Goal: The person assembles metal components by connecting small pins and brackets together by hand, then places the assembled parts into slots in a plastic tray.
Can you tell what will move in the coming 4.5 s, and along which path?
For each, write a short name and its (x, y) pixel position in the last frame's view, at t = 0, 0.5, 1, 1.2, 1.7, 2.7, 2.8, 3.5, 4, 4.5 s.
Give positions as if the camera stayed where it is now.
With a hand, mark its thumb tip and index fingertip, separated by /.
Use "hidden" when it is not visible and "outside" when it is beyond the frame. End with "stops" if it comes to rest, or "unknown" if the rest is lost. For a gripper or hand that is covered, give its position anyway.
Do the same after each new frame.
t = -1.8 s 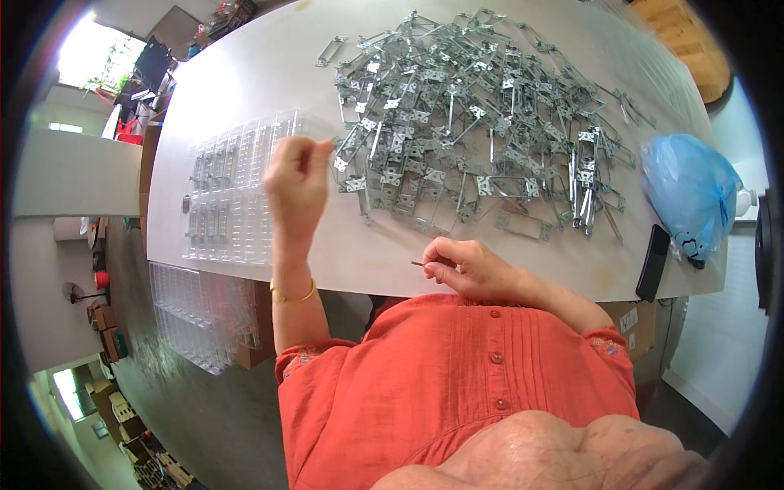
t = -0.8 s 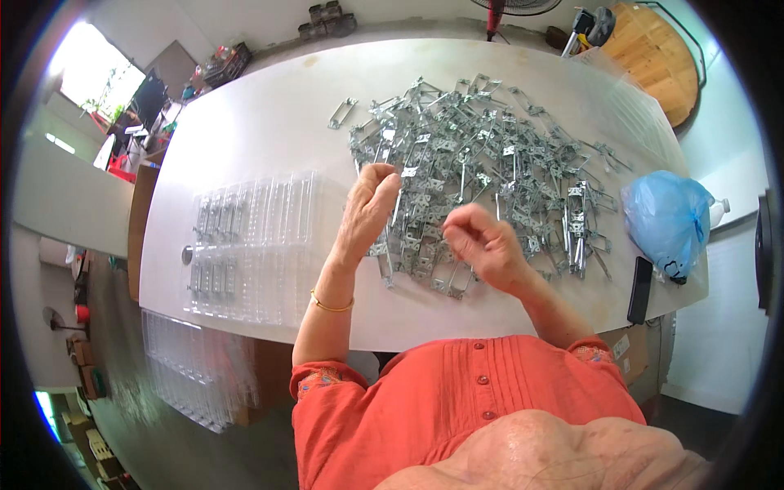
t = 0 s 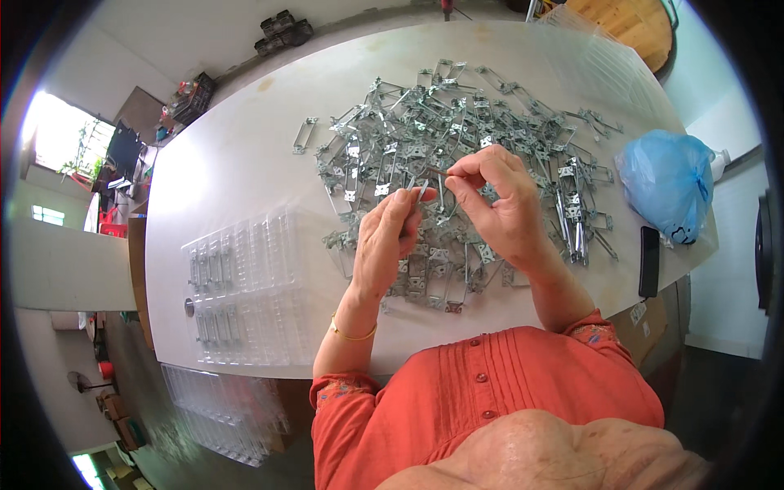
thin metal pin tool: (443, 175) (450, 181) (451, 186) (476, 150) (436, 181) hidden hidden (435, 199) (447, 192) (451, 182)
rectangular metal bracket assembly: (418, 200) (427, 203) (441, 210) (440, 221) (414, 202) (450, 223) (455, 248) (423, 207) stops
left hand: (401, 189)/(430, 198) (421, 203)/(425, 194) (440, 221)/(436, 201) (424, 214)/(438, 210) (386, 195)/(420, 200) (438, 242)/(444, 232) (444, 250)/(451, 239) (407, 206)/(427, 204) (410, 209)/(418, 201) (417, 231)/(408, 172)
right hand: (456, 183)/(460, 176) (455, 192)/(457, 171) (461, 184)/(455, 180) (480, 166)/(474, 161) (453, 193)/(449, 186) (465, 181)/(468, 194) (475, 169)/(477, 182) (450, 205)/(449, 205) (462, 203)/(463, 199) (461, 192)/(456, 188)

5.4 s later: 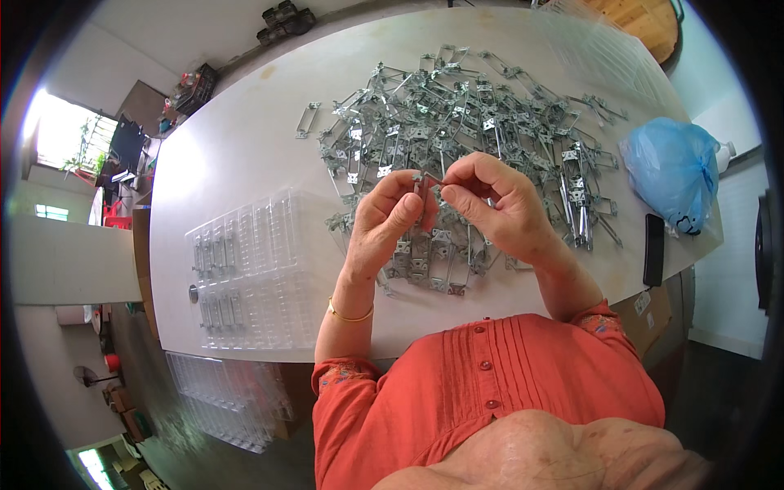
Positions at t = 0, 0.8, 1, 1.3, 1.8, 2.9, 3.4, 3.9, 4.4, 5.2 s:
thin metal pin tool: (435, 180) (436, 179) (434, 178) (437, 181) (455, 156) (437, 179) (434, 180) (430, 181) (434, 184) (443, 168)
rectangular metal bracket assembly: (423, 191) (421, 191) (426, 191) (432, 197) (457, 216) (433, 196) (451, 221) (407, 201) (426, 192) (417, 197)
left hand: (413, 197)/(430, 181) (409, 191)/(423, 181) (420, 198)/(422, 183) (431, 204)/(429, 191) (444, 222)/(444, 208) (421, 206)/(428, 196) (443, 239)/(445, 224) (399, 183)/(419, 185) (418, 193)/(424, 186) (384, 183)/(419, 164)
right hand: (450, 193)/(449, 188) (451, 194)/(450, 184) (450, 193)/(448, 172) (448, 194)/(435, 181) (463, 163)/(458, 163) (450, 175)/(437, 183) (455, 176)/(460, 182) (449, 188)/(447, 185) (443, 191)/(443, 196) (452, 177)/(450, 176)

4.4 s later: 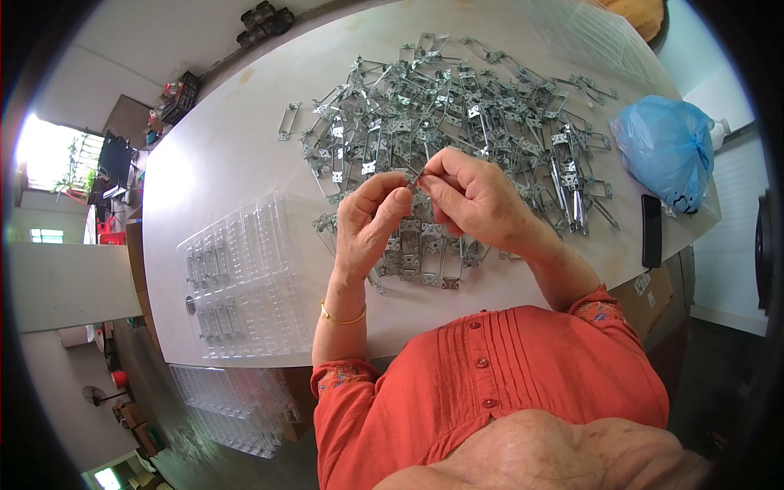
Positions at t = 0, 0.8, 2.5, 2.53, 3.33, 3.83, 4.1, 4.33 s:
thin metal pin tool: (418, 179) (426, 161) (468, 142) (468, 141) (448, 186) (433, 195) stops
rectangular metal bracket assembly: (410, 187) (397, 196) (383, 214) (384, 214) (348, 263) (244, 287) (236, 315) (238, 318)
left hand: (402, 189)/(409, 181) (364, 182)/(402, 159) (406, 167)/(413, 176) (406, 167)/(413, 176) (385, 192)/(387, 199) (234, 300)/(240, 304) (227, 325)/(232, 330) (231, 330)/(236, 335)
right hand: (427, 185)/(428, 190) (436, 170)/(434, 169) (474, 149)/(467, 142) (477, 150)/(470, 143) (455, 188)/(453, 184) (443, 193)/(439, 193) stops

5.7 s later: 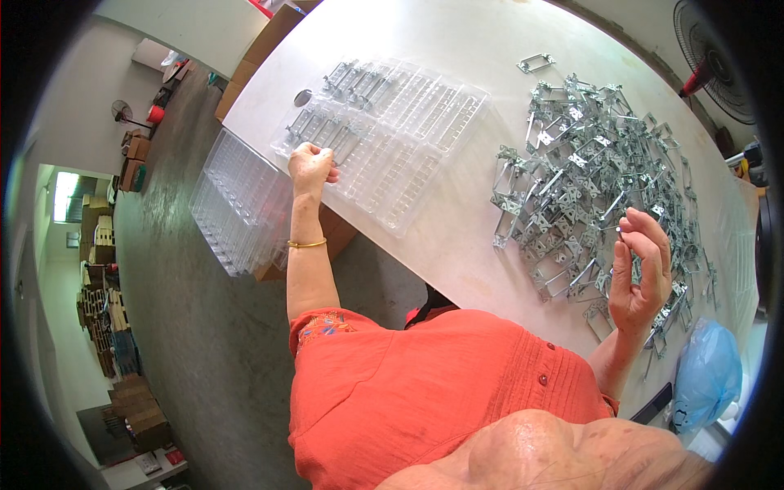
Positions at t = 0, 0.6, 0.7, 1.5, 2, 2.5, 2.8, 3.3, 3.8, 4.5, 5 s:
thin metal pin tool: (619, 230) (617, 230) (617, 230) (621, 231) (621, 231) (646, 246) stops
rectangular metal bracket assembly: (344, 147) (352, 146) (352, 146) (355, 145) (354, 145) (338, 167) stops
left hand: (328, 150)/(326, 155) (333, 150)/(332, 152) (334, 151)/(333, 152) (335, 154)/(337, 149) (339, 158)/(342, 155) (532, 328)/(535, 337) (536, 404)/(556, 422) (542, 418)/(518, 380) (545, 412)/(541, 421) (550, 413)/(528, 418) (542, 415)/(542, 427)
right hand: (621, 239)/(625, 238) (620, 239)/(624, 239) (621, 239)/(624, 239) (622, 240)/(627, 239) (623, 240)/(627, 238) (641, 251)/(643, 245) stops

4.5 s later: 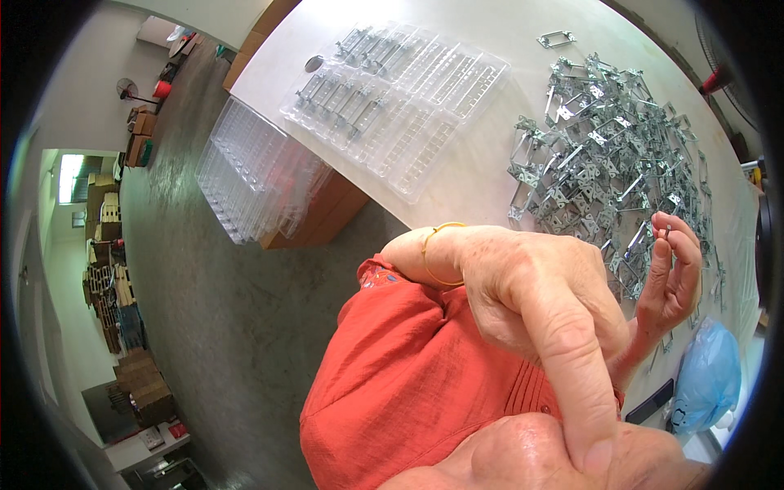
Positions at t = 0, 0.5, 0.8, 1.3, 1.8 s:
left hand: (571, 396)/(548, 400) (563, 398)/(563, 411) (567, 400)/(545, 370) (572, 395)/(551, 413) (557, 390)/(570, 430)

